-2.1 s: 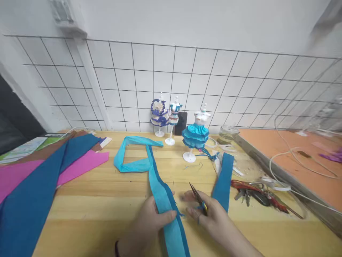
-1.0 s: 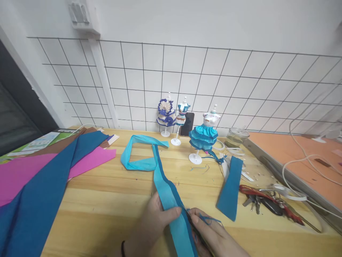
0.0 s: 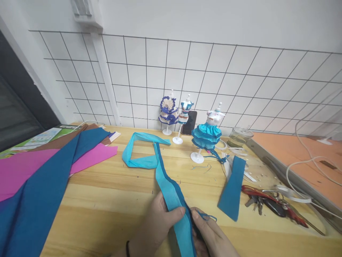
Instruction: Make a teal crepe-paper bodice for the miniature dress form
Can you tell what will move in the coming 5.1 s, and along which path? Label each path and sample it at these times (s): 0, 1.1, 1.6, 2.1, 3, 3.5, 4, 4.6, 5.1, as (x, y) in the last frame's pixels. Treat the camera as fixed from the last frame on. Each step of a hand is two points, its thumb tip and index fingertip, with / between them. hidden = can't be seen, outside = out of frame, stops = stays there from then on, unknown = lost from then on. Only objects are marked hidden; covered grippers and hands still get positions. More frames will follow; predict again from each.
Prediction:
black thread snips: (196, 226) (193, 222) (192, 220) (190, 217) (191, 216) (190, 214) (191, 217) stops
left hand: (188, 208)/(185, 191) (188, 207)/(185, 194) (187, 208)/(181, 190) (182, 200)/(176, 185) (183, 201)/(180, 182) (183, 201)/(179, 185) (188, 209)/(183, 192) (188, 208)/(185, 190) (186, 205)/(184, 191)
right hand: (195, 213)/(185, 223) (193, 209)/(181, 217) (191, 207)/(180, 216) (193, 227)/(187, 208) (194, 215)/(188, 223) (198, 218)/(189, 205) (191, 231)/(187, 206) (191, 242)/(186, 209) (193, 219)/(185, 207)

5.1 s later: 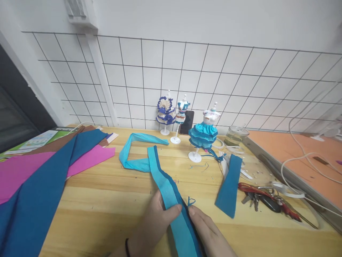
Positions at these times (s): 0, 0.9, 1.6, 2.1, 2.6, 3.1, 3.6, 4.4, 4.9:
left hand: (184, 204)/(181, 191) (183, 205)/(180, 191) (185, 205)/(180, 190) (184, 205)/(177, 185) (184, 204)/(180, 187) (179, 196)/(174, 182) (180, 200)/(175, 180) (184, 205)/(180, 185) (184, 205)/(180, 187)
right hand: (191, 218)/(183, 206) (189, 220)/(183, 205) (189, 210)/(182, 205) (187, 217)/(180, 211) (190, 204)/(180, 214) (189, 222)/(185, 208) (186, 230)/(183, 208) (189, 209)/(185, 204) (189, 208)/(185, 204)

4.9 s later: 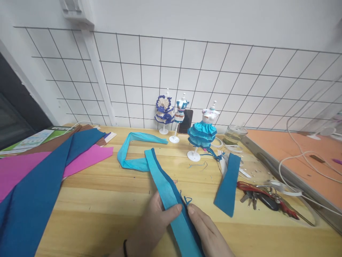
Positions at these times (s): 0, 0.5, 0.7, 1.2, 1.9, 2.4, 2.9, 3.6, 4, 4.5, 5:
left hand: (183, 205)/(179, 187) (183, 204)/(176, 184) (183, 203)/(176, 182) (183, 203)/(174, 178) (182, 203)/(176, 182) (176, 194)/(168, 175) (182, 203)/(172, 179) (183, 204)/(173, 181) (183, 206)/(173, 181) (184, 207)/(175, 182) (176, 195)/(175, 180)
right hand: (188, 207)/(183, 204) (189, 211)/(184, 203) (188, 207)/(182, 204) (188, 208)/(180, 205) (185, 204)/(177, 206) (188, 214)/(183, 204) (189, 215)/(184, 205) (189, 209)/(184, 202) (187, 207)/(179, 205) (185, 204)/(179, 212) (185, 210)/(180, 213)

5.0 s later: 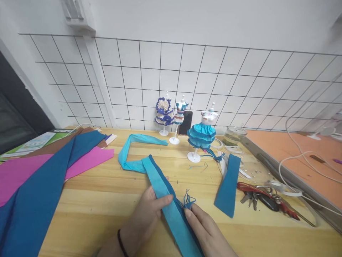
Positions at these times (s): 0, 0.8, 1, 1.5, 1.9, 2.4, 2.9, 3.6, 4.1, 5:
black thread snips: (184, 213) (205, 203) (202, 213) (206, 207) (196, 225) (194, 225) (192, 224) (190, 220) (189, 219) (188, 217)
left hand: (176, 195)/(176, 181) (176, 195)/(171, 177) (175, 194)/(171, 177) (170, 188)/(167, 178) (176, 194)/(172, 183) (181, 201)/(176, 189) stops
right hand: (185, 211)/(181, 213) (198, 188)/(197, 204) (197, 190)/(196, 212) (202, 188)/(203, 210) (188, 201)/(196, 236) (187, 204)/(192, 231) (186, 205)/(191, 228) (186, 205)/(192, 227) (186, 203)/(193, 226) (187, 203)/(193, 224)

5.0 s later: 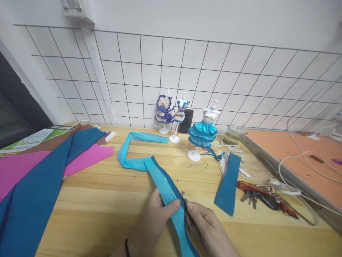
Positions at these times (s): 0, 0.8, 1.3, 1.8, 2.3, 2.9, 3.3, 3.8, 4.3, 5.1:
black thread snips: (189, 216) (186, 214) (187, 215) (189, 215) (188, 214) (189, 214) (189, 214) (185, 213) (185, 213) (185, 210)
left hand: (182, 200)/(178, 189) (179, 196)/(176, 184) (180, 198)/(175, 187) (182, 202)/(178, 192) (182, 202)/(178, 190) (182, 203)/(176, 184) (182, 201)/(177, 188) (176, 192)/(172, 180) (175, 191)/(172, 178) (171, 186)/(167, 173)
right hand: (187, 201)/(193, 222) (185, 204)/(191, 223) (185, 203)/(190, 223) (186, 203)/(189, 223) (185, 201)/(186, 221) (186, 203)/(184, 221) (186, 202)/(185, 219) (183, 205)/(180, 223) stops

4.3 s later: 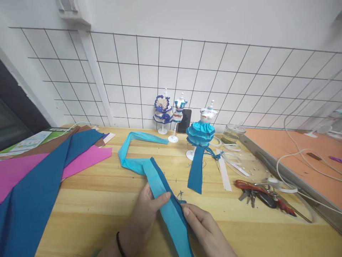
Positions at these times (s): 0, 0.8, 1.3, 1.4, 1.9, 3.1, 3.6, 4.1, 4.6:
left hand: (173, 192)/(170, 178) (169, 187)/(165, 174) (177, 198)/(172, 182) (178, 198)/(172, 182) (170, 188)/(165, 175) (178, 202)/(169, 179) (179, 201)/(170, 180) (181, 202)/(171, 180) (181, 204)/(172, 180)
right hand: (182, 206)/(176, 221) (183, 205)/(178, 220) (183, 206)/(175, 217) (183, 205)/(174, 214) (182, 207)/(179, 224) (182, 206)/(183, 226) (182, 205)/(180, 225) (182, 205)/(181, 225) (182, 204)/(184, 224)

